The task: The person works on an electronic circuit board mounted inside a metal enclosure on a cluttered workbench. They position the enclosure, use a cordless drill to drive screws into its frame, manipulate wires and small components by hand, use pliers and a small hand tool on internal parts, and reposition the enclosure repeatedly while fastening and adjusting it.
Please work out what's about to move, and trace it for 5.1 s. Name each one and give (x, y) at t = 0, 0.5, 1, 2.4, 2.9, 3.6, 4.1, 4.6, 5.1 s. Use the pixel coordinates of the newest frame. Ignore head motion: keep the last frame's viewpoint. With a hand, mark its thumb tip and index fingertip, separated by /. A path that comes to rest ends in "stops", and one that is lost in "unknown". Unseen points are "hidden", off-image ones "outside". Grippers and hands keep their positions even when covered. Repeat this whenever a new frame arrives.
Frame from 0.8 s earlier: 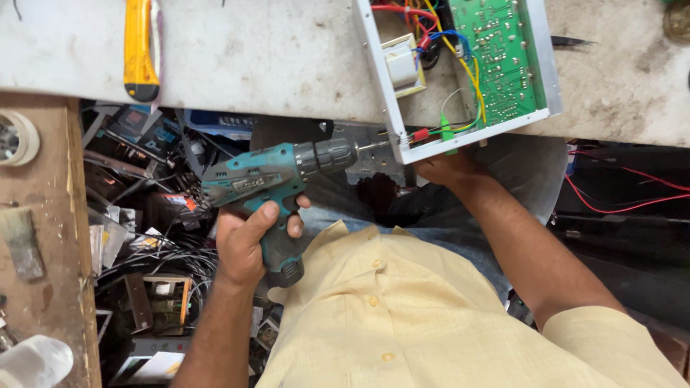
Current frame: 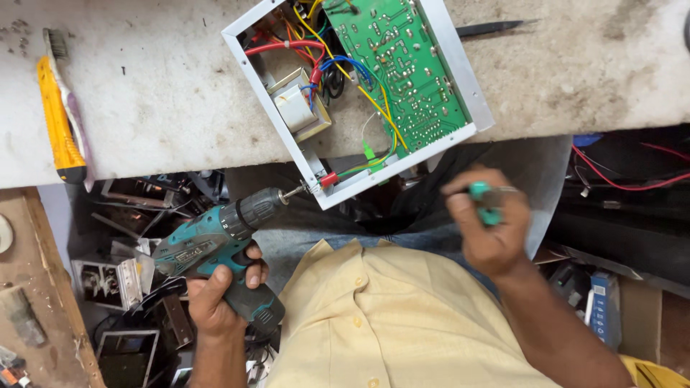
teal cordless drill: (213, 246) (209, 256) (206, 259) (206, 261) (197, 261) (191, 262) stops
green-handled pliers: (485, 202) (388, 194) (322, 189) (320, 197) (315, 195) (306, 202) (304, 200) (303, 204) (309, 201)
left hand: (221, 271)/(226, 231) (218, 278)/(229, 240) (213, 281)/(225, 242) (212, 282)/(225, 244) (204, 283)/(215, 244) (196, 286)/(211, 249) (194, 285)/(210, 251) (193, 285)/(208, 248) (197, 281)/(211, 243)
right hand: (455, 194)/(452, 186) (364, 174)/(372, 157) (352, 166)/(360, 148) (352, 172)/(357, 159) (352, 171)/(356, 158) (352, 178)/(356, 167) (350, 181)/(353, 172) (351, 178)/(353, 170) (349, 170)/(352, 164)

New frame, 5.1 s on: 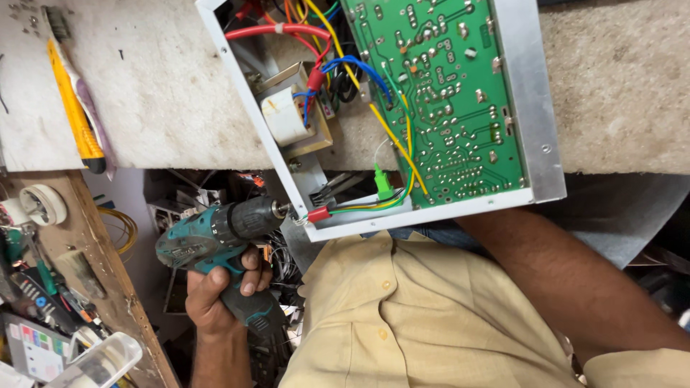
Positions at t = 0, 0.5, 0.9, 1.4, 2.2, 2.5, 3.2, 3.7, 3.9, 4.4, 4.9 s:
teal cordless drill: (213, 245) (249, 216) (263, 203) (270, 200) (162, 233) (71, 202) (46, 217) (46, 217) (46, 217) (46, 217) hidden
green-handled pliers: (341, 186) hidden hidden hidden (398, 190) (394, 214) (307, 318) (169, 313) (124, 311) (29, 307) outside
metal enclosure with circuit board: (388, 95) (388, 95) (388, 95) (388, 95) (388, 95) (388, 95) (388, 95) (388, 95) (388, 95) (390, 64) (371, 75)
left hand: (215, 274)/(232, 231) (220, 268)/(238, 229) (215, 264)/(234, 227) (212, 267)/(231, 235) (81, 370)/(4, 326) (36, 328)/outside (93, 290)/(60, 275) (84, 288)/(26, 291) (75, 273)/(10, 272) (74, 284)/(28, 288) (315, 264)/(283, 209)
right hand: (390, 153)/(394, 145) (379, 130)/(383, 120) (358, 122)/(361, 113) (367, 126)/(370, 119) (411, 165)/(411, 143) (414, 199)/(411, 188) (352, 292)/(340, 242) (264, 340)/(204, 330) (329, 267)/(312, 278) (417, 193)/(390, 188) (411, 227)/(373, 184)

